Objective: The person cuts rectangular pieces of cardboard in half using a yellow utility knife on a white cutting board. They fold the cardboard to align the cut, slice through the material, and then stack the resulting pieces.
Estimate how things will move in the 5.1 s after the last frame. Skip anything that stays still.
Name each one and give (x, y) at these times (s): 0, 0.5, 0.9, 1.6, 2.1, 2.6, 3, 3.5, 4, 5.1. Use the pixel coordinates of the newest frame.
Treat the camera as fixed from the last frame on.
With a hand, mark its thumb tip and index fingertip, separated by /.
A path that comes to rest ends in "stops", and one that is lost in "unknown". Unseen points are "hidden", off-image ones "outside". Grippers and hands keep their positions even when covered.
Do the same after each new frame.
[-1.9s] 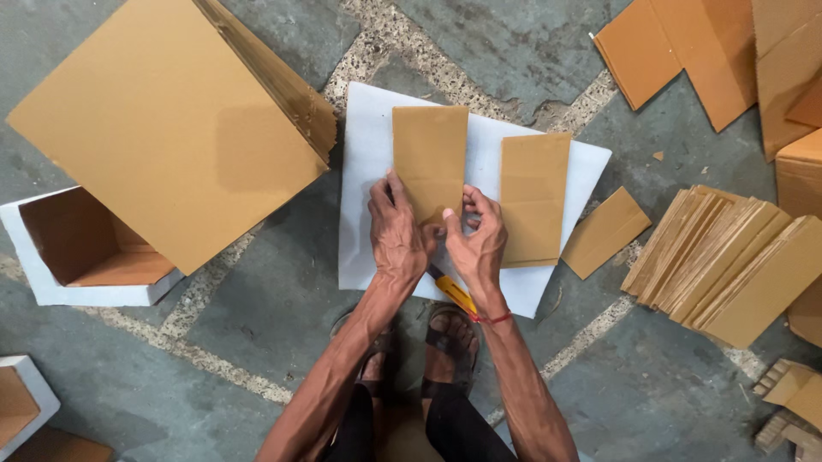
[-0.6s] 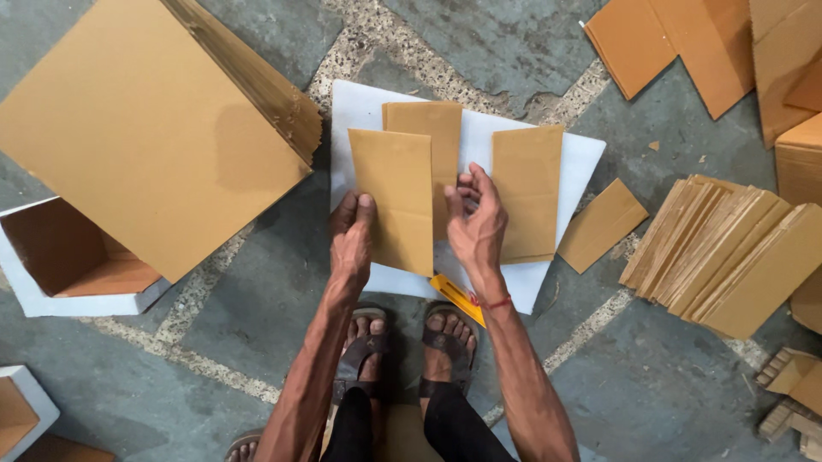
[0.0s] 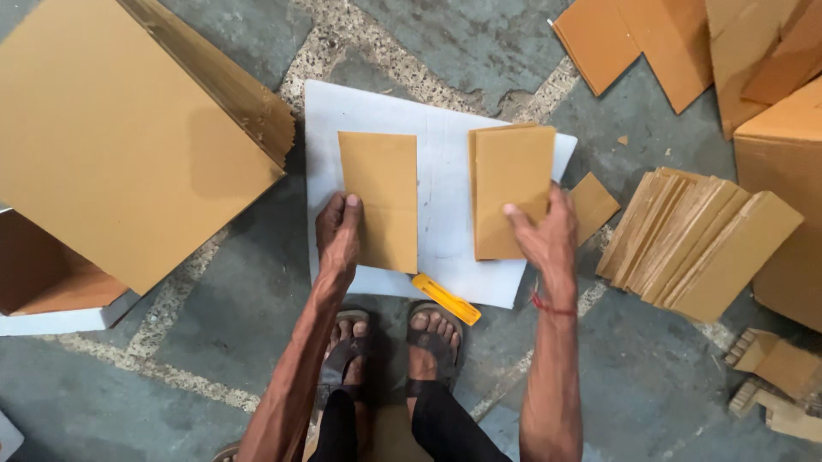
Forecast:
flat rectangular cardboard piece: (381, 200) (386, 198) (387, 184) stops
cut cardboard rectangles: (514, 190) (507, 180) (518, 180) (522, 91) (524, 190) (722, 279) hidden hidden hidden hidden
thin stack of cardboard rectangles: (477, 195) (503, 184) (514, 182) (522, 103) (534, 195) hidden hidden hidden hidden hidden
thick stack of cardboard rectangles: (697, 244) (697, 244) (697, 244) (697, 244) (697, 244) (697, 244) (697, 244) (697, 244) (703, 262) (692, 246)
left hand: (353, 197)/(362, 213) (356, 196)/(362, 215) (364, 207)/(324, 174) (455, 99)/(466, 54) (482, 233)/(478, 183) (384, 386)/(379, 377) (370, 388)/(368, 379) (362, 397)/(366, 385) (485, 353)/(495, 328) (669, 267)/(606, 193)
right hand: (509, 206)/(538, 184) (502, 222)/(527, 197) (515, 210)/(531, 194) (508, 100)/(516, 64) (532, 220)/(536, 200) (753, 343)/(797, 331) (479, 253)/(488, 225) (491, 239)/(537, 208) (748, 289)/(738, 268) (681, 273)/(662, 250)

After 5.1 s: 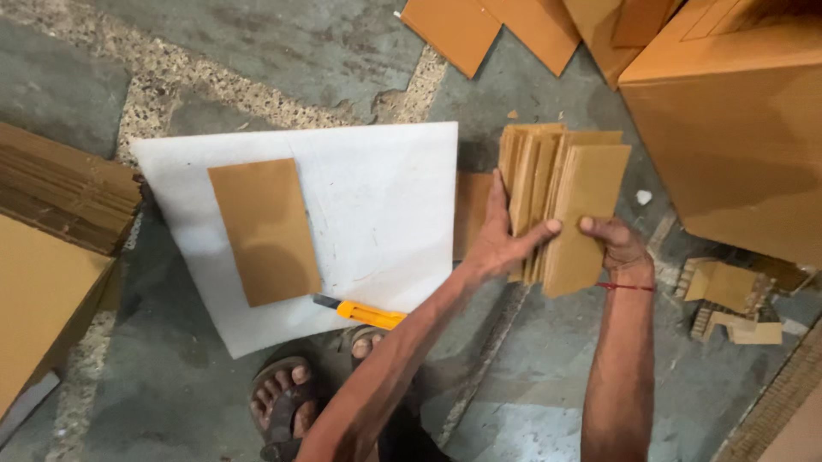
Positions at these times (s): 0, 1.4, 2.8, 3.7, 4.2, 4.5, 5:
thick stack of cardboard rectangles: (560, 205) (554, 195) (566, 202) (556, 191) (559, 188) (556, 187) (546, 191)
left hand: (560, 226)/(492, 169) (593, 219)/(515, 147) (553, 193)/(501, 146) (561, 197)/(500, 154) (577, 200)/(499, 152) (578, 204)/(500, 155) (546, 199)/(478, 135)
right hand: (589, 220)/(570, 201) (590, 198)/(595, 156) (669, 263)/(610, 225) (634, 176)/(583, 157) (582, 183)/(567, 146) (588, 177)/(563, 153) (571, 164)/(547, 139)

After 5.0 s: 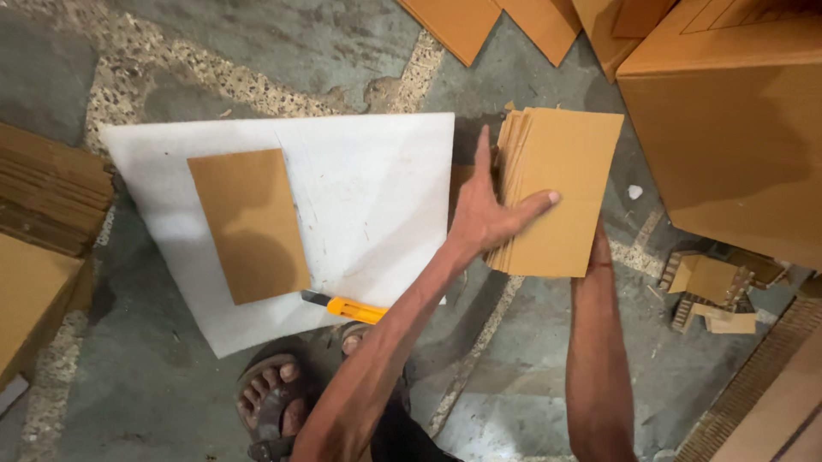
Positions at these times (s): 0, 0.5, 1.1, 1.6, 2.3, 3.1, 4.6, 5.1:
thick stack of cardboard rectangles: (552, 191) (598, 202) (560, 188) (586, 217) (615, 204) (567, 182) (557, 159) (557, 159)
small cardboard offcut: (460, 186) (460, 186) (460, 186) (460, 186) (460, 186) (460, 186) (549, 237) (472, 231)
left hand: (552, 200)/(482, 129) (539, 211)/(559, 182) (554, 178)/(510, 131) (504, 242)/(565, 189) (597, 296)/(613, 249) (602, 306)/(615, 247) (308, 349)/(274, 292) (246, 283)/(184, 248)
right hand: (578, 163)/(553, 135) (634, 202)/(621, 172) (573, 200)/(576, 185) (553, 241)/(585, 226) (553, 255)/(561, 230) (628, 302)/(636, 271) (550, 275)/(553, 273) (492, 273)/(490, 257)

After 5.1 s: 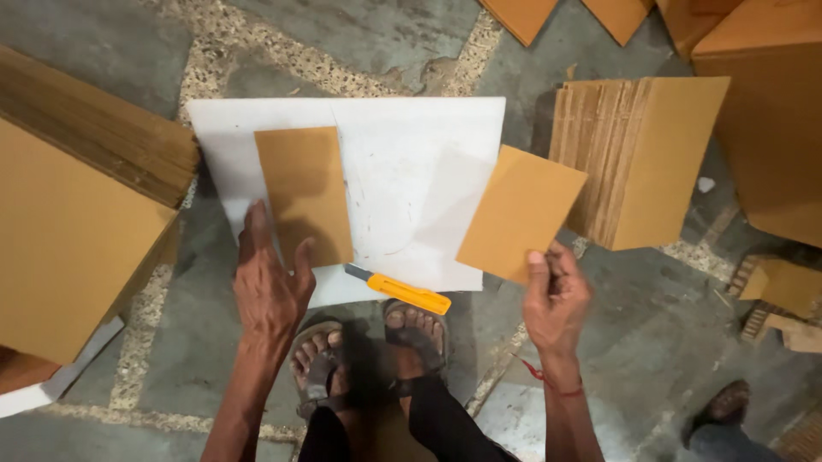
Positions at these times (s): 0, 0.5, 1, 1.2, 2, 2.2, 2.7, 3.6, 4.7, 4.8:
flat rectangular cardboard piece: (304, 196) (304, 196) (304, 196) (304, 196) (341, 205) (407, 200) (419, 154) stops
small cardboard offcut: (521, 214) (507, 246) (517, 277) stops
square cardboard sheets: (67, 231) (67, 231) (67, 231) (67, 231) (67, 231) (67, 231) (45, 198) (40, 204) (354, 230) (359, 242)
left hand: (305, 241)/(257, 200) (304, 239)/(261, 198) (296, 239)/(255, 204) (302, 240)/(266, 209) (281, 246)/(269, 224) (220, 308)/(195, 290) (2, 341)/outside (10, 341)/outside (215, 299)/(198, 277) (247, 276)/(238, 261)
right hand: (539, 255)/(538, 240) (527, 281)/(527, 267) (436, 278)/(441, 252) (353, 230)/(367, 194) (369, 224)/(363, 216) (424, 217)/(426, 202) (144, 259)/(128, 194) (103, 258)/(90, 195) (352, 228)/(349, 208) (355, 224)/(355, 205)

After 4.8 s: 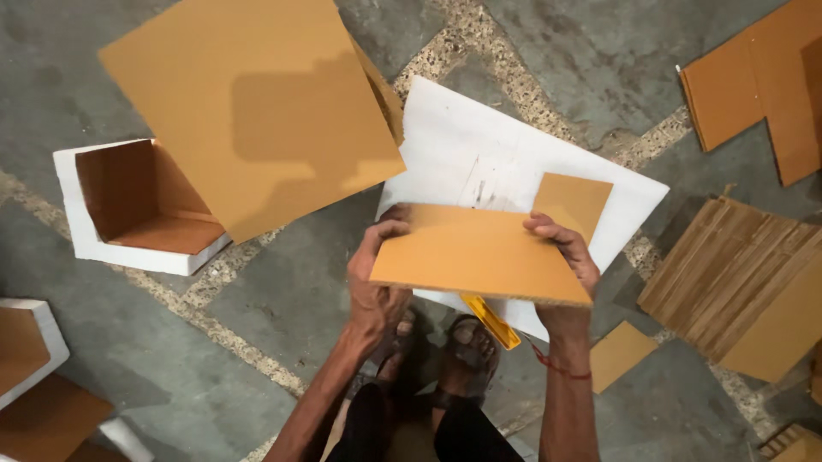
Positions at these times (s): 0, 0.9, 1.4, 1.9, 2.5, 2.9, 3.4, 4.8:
flat rectangular cardboard piece: (572, 205) (572, 205) (572, 205) (572, 205) (572, 205) (572, 205) (708, 276) (531, 197)
square cardboard sheets: (478, 254) (490, 290) (498, 281) (488, 271) (498, 279) (481, 222) (502, 203) (582, 199)
left hand: (411, 245)/(405, 228) (432, 244)/(436, 204) (462, 241)/(466, 197) (454, 220)/(457, 195) (461, 219)/(468, 194) (421, 229)/(431, 229) (443, 210)/(442, 200) (494, 195)/(512, 178)
right hand: (532, 248)/(537, 231) (592, 287)/(615, 261) (545, 296)/(571, 257) (535, 292)/(569, 249) (547, 301)/(579, 260) (594, 267)/(627, 249) (699, 304)/(693, 299) (548, 217)/(576, 193)

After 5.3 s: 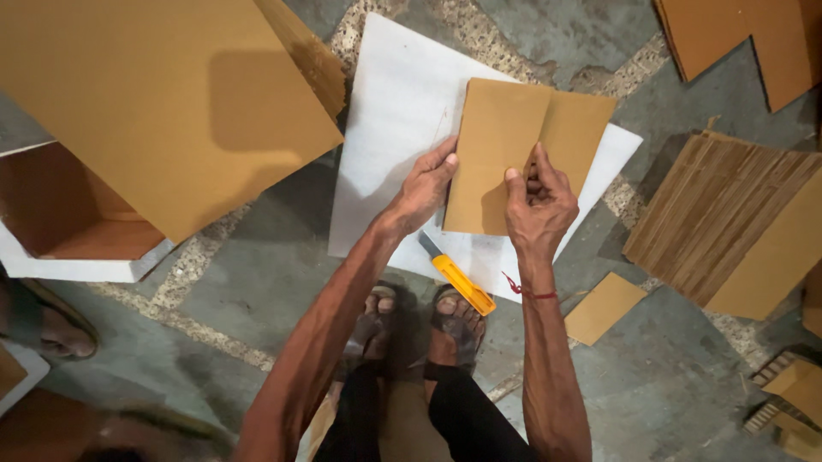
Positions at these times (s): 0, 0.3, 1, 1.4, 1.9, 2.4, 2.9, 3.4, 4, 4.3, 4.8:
flat rectangular cardboard piece: (497, 155) (497, 156) (500, 157) (502, 157) (494, 156) (495, 155) (501, 155) (599, 126) (614, 4) (610, 7) (551, 98)
square cardboard sheets: (550, 151) (550, 152) (554, 152) (556, 152) (551, 150) (552, 148) (561, 155) (666, 152) (675, 17) (669, 25) (626, 106)
left hand: (455, 157)/(471, 135) (456, 156)/(473, 137) (458, 156)/(476, 137) (460, 156)/(477, 138) (460, 156)/(477, 138) (466, 155)/(480, 139) (462, 154)/(475, 139) (509, 107)/(549, 84) (520, 4)/outside outside (486, 113)/(475, 133)
right hand: (513, 173)/(541, 144) (513, 175)/(538, 145) (514, 179)/(539, 147) (514, 179)/(539, 148) (510, 181)/(535, 152) (510, 179)/(534, 149) (516, 182)/(587, 148) (622, 143)/(760, 146) (627, 50)/(737, 10) (612, 60)/(690, 23) (607, 167)/(648, 138)

